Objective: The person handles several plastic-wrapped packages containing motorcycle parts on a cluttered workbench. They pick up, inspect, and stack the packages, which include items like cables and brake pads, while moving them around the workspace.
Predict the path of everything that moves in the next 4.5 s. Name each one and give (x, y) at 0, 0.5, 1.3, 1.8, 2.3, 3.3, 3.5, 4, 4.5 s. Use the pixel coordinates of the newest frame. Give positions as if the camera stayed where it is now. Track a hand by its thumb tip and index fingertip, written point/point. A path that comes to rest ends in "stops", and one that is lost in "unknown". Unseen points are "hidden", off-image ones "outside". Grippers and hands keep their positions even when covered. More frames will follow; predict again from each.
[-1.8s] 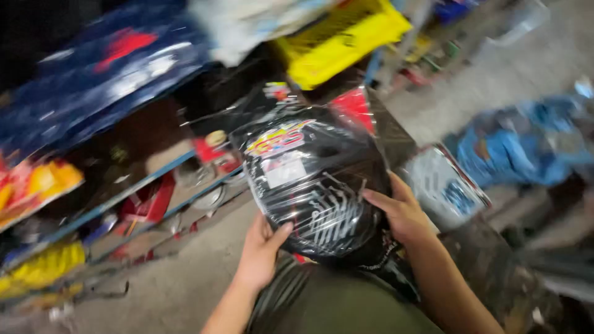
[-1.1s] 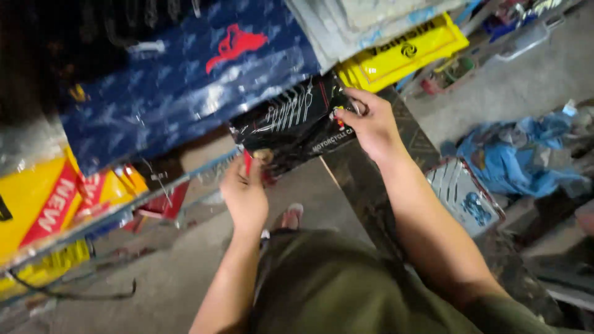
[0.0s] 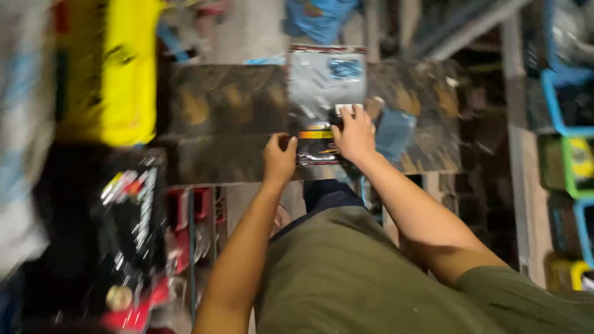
grey and black cable package with red border and clear back: (326, 105) (334, 78) (355, 83) (348, 81) (356, 90) (356, 114) (346, 101) (345, 99) (348, 111)
dark blue-grey wiping cloth: (394, 134) (366, 103) outside (373, 36) (350, 114) hidden hidden hidden hidden
left hand: (294, 140)/(288, 137) (320, 138)/(309, 110) (344, 143)/(308, 113) (345, 147)/(311, 116) (329, 156)/(316, 119) (336, 131)/(330, 109) (343, 135)/(325, 113) (350, 138)/(324, 117) (340, 159)/(320, 130)
right hand: (332, 129)/(338, 112) (325, 130)/(317, 117) (320, 62)/(314, 58) (339, 90)/(347, 79) (347, 147)/(338, 134) (335, 173)/(328, 158) (374, 95)/(365, 80) (334, 53)/(330, 39) (393, 138)/(384, 123)

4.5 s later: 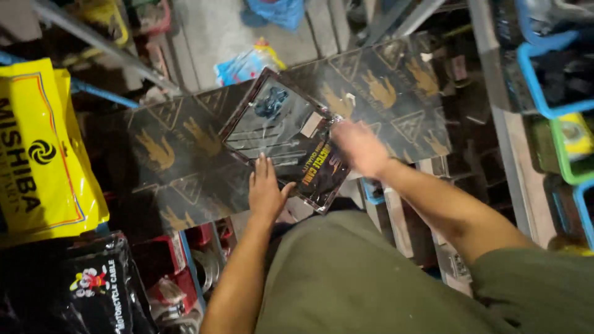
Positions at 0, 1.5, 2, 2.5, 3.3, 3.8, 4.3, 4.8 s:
grey and black cable package with red border and clear back: (288, 137) (321, 147) (293, 148) (305, 136) (309, 141) (327, 131) (314, 132) (306, 112)
dark blue-grey wiping cloth: hidden (301, 160) (331, 154) (285, 81) (311, 140) (327, 177) hidden hidden
left hand: (295, 186)/(267, 160) (260, 172)/(257, 172) (313, 175)/(282, 155) (318, 176)/(281, 156) (318, 183)/(288, 153) (303, 191)/(292, 159) (321, 182)/(293, 162) (327, 186)/(301, 158)
right hand: (343, 154)/(332, 138) (314, 202)/(298, 179) (338, 156)/(343, 130) (276, 118)/(271, 97) (303, 84)/(297, 77) (317, 192)/(319, 171) (349, 196)/(346, 173) (339, 157)/(333, 140)

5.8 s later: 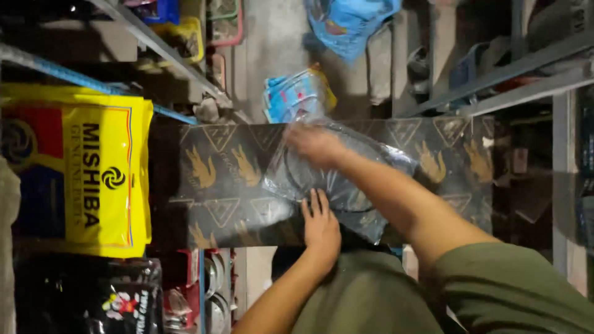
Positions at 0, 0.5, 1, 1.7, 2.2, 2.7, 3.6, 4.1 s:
grey and black cable package with red border and clear back: (339, 176) (318, 177) (322, 182) (339, 200) (337, 208) (330, 216) (320, 204) (339, 197)
left hand: (333, 217)/(328, 205) (314, 217)/(305, 209) (318, 236)/(314, 215) (340, 255)/(355, 232) (345, 251)/(350, 238) (326, 267)/(322, 247) (293, 236)/(281, 213) (302, 228)/(281, 207)
right hand: (305, 147)/(291, 137) (342, 191)/(350, 174) (358, 179)/(369, 161) (366, 164)/(373, 148) (382, 177)/(382, 163) (385, 252)/(394, 228) (337, 167)/(345, 148) (328, 156)/(330, 143)

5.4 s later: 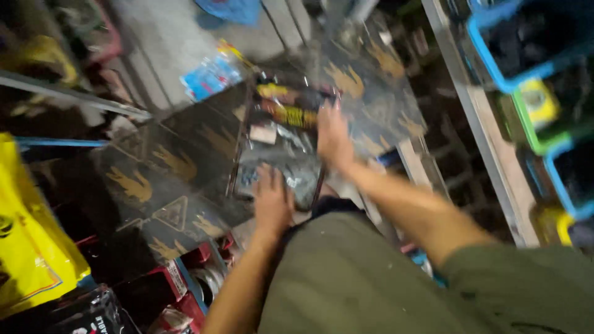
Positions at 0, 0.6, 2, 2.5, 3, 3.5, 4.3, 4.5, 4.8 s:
grey and black cable package with red border and clear back: (283, 139) (285, 137) (265, 128) (271, 128) (274, 125) (271, 142) (252, 123) (244, 119) (244, 116)
left hand: (289, 198)/(276, 171) (300, 202)/(304, 182) (259, 189)/(228, 179) (263, 192)/(230, 174) (274, 196)/(249, 170) (270, 192)/(275, 175) (229, 179)/(193, 167) (228, 179)/(201, 167) (230, 177)/(205, 166)
right hand: (321, 133)/(316, 115) (254, 127)/(244, 113) (230, 181)/(226, 172) (263, 162)/(249, 152) (297, 165)/(286, 157) (342, 130)/(337, 109) (234, 79)/(222, 59) (215, 114)/(196, 92) (214, 77)/(211, 66)

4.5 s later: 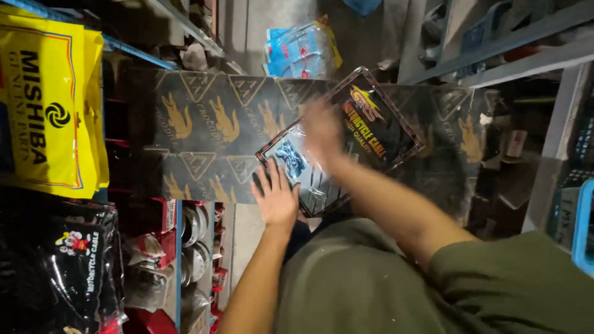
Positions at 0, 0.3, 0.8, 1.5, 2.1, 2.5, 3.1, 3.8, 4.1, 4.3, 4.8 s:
grey and black cable package with red border and clear back: (339, 141) (338, 138) (350, 137) (309, 172) (253, 280) outside outside (3, 324) outside outside (10, 300)
left hand: (299, 187)/(280, 166) (300, 185)/(281, 166) (307, 185)/(293, 164) (305, 224)/(311, 205) (200, 313)/(197, 300) outside outside outside outside outside outside
right hand: (314, 126)/(309, 101) (337, 97)/(339, 87) (369, 144)/(374, 125) (363, 201)/(360, 185) (295, 227)/(292, 222) (191, 256)/(188, 259) (71, 258)/(55, 243) (70, 249)/(57, 246) (33, 261)/(19, 256) (62, 241)/(60, 231) (73, 229)/(83, 229)

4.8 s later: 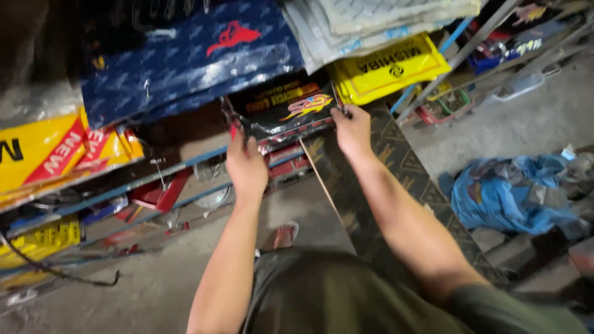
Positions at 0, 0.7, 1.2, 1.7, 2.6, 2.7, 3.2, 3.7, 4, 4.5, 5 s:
grey and black cable package with red border and clear back: (283, 107) (280, 108) (278, 104) (264, 112) (264, 112) (264, 112) hidden hidden hidden hidden hidden
stack of navy and orange cable packages: (186, 51) (186, 51) (186, 51) (186, 51) (182, 26) (185, 33) (199, 60) (205, 66) (212, 67) (232, 103) (278, 191)
left hand: (254, 142)/(242, 130) (254, 149)/(246, 138) (253, 151)/(252, 145) (221, 137)/(222, 134) (119, 71)/(144, 96) (113, 74)/(146, 102) (38, 124)/(100, 105) (137, 111)/(130, 108) (140, 107)/(144, 108) (164, 174)/(170, 160) (257, 292)/(250, 264)
right hand: (333, 113)/(333, 118) (328, 112)/(330, 108) (327, 116)/(329, 112) (303, 114)/(312, 104) (265, 30)/(261, 43) (272, 26)/(268, 42) (285, 54)/(317, 31) (259, 58)/(286, 78) (259, 54)/(281, 66) (282, 121)/(288, 92) (373, 286)/(385, 237)

